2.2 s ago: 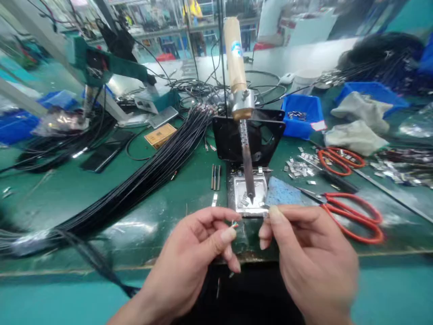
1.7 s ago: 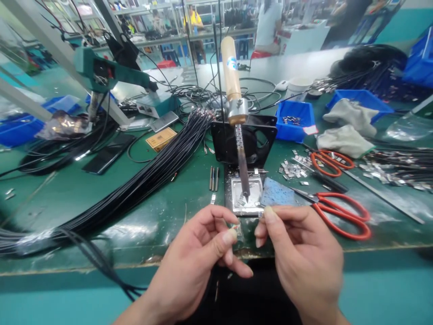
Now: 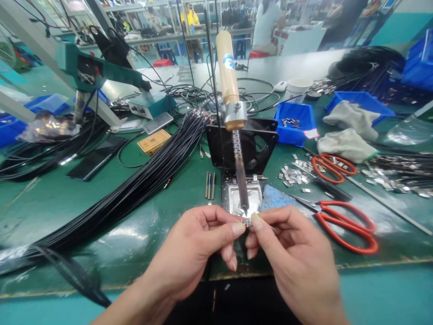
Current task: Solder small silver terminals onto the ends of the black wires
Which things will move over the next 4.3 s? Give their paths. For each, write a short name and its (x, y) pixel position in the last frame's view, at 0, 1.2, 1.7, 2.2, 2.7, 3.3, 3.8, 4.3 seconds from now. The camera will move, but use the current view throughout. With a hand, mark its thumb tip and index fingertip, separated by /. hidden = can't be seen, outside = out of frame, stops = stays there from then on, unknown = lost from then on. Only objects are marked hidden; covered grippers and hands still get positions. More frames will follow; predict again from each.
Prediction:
black wire: (244, 222) (243, 214) (243, 214) (243, 213) (243, 213) (244, 212) (243, 220) (247, 254)
small silver terminal: (248, 222) (248, 214) (248, 214) (248, 213) (247, 213) (249, 212) (247, 220) (253, 254)
left hand: (250, 223)/(245, 233) (248, 215)/(242, 226) (248, 215)/(242, 225) (248, 214)/(242, 224) (246, 214)/(240, 223) (247, 213)/(241, 223) (246, 221)/(241, 230) (254, 257)/(249, 246)
right hand: (252, 219)/(257, 229) (252, 213)/(257, 221) (252, 210)/(256, 218) (253, 209)/(257, 216) (252, 211)/(255, 218) (253, 209)/(257, 217) (252, 217)/(256, 226) (263, 253)/(265, 262)

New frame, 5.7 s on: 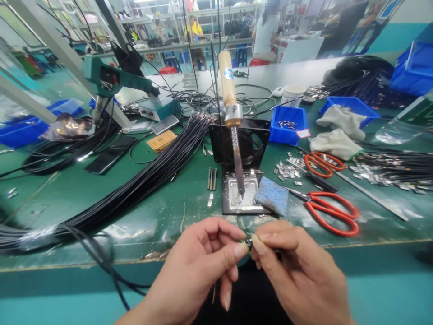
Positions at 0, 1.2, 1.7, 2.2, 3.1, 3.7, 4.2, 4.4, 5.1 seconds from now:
black wire: (246, 242) (247, 232) (247, 232) (241, 215) (236, 225) (232, 262) (223, 242) (231, 260) (230, 242)
small silver terminal: (250, 242) (251, 232) (250, 232) (247, 213) (242, 222) (241, 257) (232, 238) (241, 258) (238, 239)
blue sponge: (272, 196) (272, 196) (272, 196) (272, 196) (270, 195) (300, 209) (241, 211) (245, 215) (264, 205)
left hand: (250, 242)/(245, 242) (253, 232)/(245, 242) (253, 231)/(241, 241) (245, 211)/(237, 225) (237, 221)/(232, 231) (231, 260)/(233, 224) (224, 244)/(222, 202) (231, 267)/(228, 211) (231, 243)/(232, 232)
right hand: (259, 247)/(263, 251) (257, 229)/(261, 235) (255, 228)/(258, 236) (262, 218)/(262, 222) (271, 205)/(275, 193) (313, 216)/(307, 213) (251, 201)/(251, 215) (252, 208)/(249, 214) (280, 194)/(281, 195)

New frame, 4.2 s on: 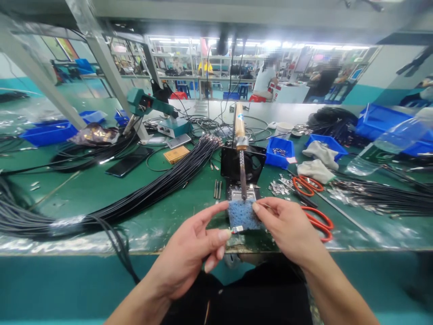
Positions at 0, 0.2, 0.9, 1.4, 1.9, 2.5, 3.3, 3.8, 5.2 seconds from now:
black wire: (231, 231) (238, 243) (236, 233) (243, 221) (245, 216) (244, 215) (245, 217) (245, 217) (244, 206)
small silver terminal: (238, 228) (245, 241) (243, 230) (249, 219) (249, 215) (247, 216) (248, 218) (248, 218) (247, 207)
blue sponge: (244, 215) (247, 217) (262, 213) stops
left hand: (235, 227)/(230, 204) (240, 241)/(235, 210) (238, 231)/(237, 227) (247, 219)/(243, 226) (248, 214)/(242, 223) (247, 212)/(240, 221) (249, 216)/(240, 224) (249, 215)/(240, 223) (250, 204)/(239, 213)
right hand: (253, 204)/(252, 217) (254, 208)/(250, 215) (275, 202)/(275, 205) (267, 230)/(266, 234) (259, 227)/(259, 224) (257, 230)/(256, 224) (257, 229)/(257, 228) (256, 228)/(256, 227) (255, 217)/(253, 217)

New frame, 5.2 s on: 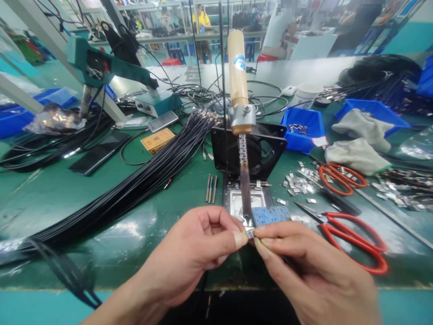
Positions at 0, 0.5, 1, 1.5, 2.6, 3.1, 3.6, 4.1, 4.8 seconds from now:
black wire: (246, 234) (245, 229) (245, 227) stops
small silver terminal: (250, 233) (250, 229) (249, 227) stops
left hand: (257, 236)/(237, 245) (257, 230)/(239, 238) (257, 229)/(237, 237) (257, 227)/(237, 235) (257, 225)/(236, 231) (256, 226)/(234, 234) (254, 226)/(235, 234) (253, 222)/(236, 232) (256, 224)/(237, 232)
right hand: (263, 248)/(262, 254) (262, 244)/(262, 249) (262, 242)/(261, 246) stops

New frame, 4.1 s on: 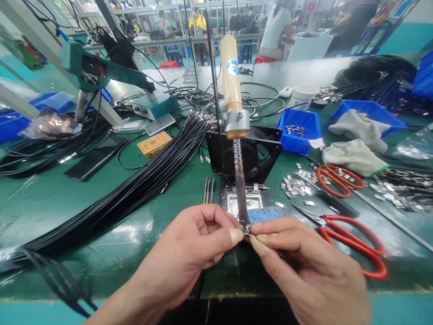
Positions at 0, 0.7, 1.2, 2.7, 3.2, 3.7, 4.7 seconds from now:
black wire: (242, 231) (243, 231) (244, 249) (247, 293) (248, 296) (250, 284) (250, 282)
small silver terminal: (247, 230) (247, 230) (250, 248) (253, 289) (255, 292) (257, 284) (254, 280)
left hand: (249, 229)/(232, 239) (252, 231)/(233, 238) (247, 246)/(236, 259) (247, 294)/(252, 288) (251, 293)/(253, 292) (255, 288)/(249, 280) (256, 281)/(245, 292)
right hand: (257, 244)/(257, 250) (258, 245)/(258, 251) (267, 263)/(268, 269) (260, 284)/(265, 299) (262, 284)/(268, 298) (272, 299)/(276, 311) (262, 280)/(266, 290)

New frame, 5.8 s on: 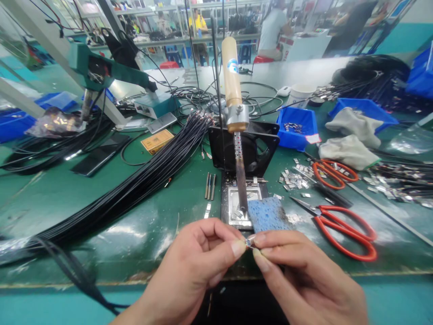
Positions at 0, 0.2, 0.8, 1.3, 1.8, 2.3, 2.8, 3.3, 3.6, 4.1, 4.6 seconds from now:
black wire: (246, 244) (245, 244) (245, 243) (243, 237) (242, 228) (243, 225) (243, 222) (242, 219) stops
small silver terminal: (250, 242) (250, 242) (250, 241) (248, 236) (247, 228) (248, 225) (248, 222) (247, 219) stops
left hand: (249, 239)/(239, 254) (248, 242)/(238, 257) (249, 238)/(237, 254) (249, 231)/(235, 247) (248, 223)/(234, 238) (248, 221)/(234, 235) (249, 220)/(234, 236) (249, 216)/(235, 231) (249, 214)/(235, 228) stops
right hand: (261, 261)/(264, 267) (261, 258)/(264, 266) (260, 257)/(264, 266) (260, 250)/(261, 259) (257, 243)/(258, 248) (257, 242)/(257, 247) (258, 238)/(257, 242) (257, 234)/(254, 238) stops

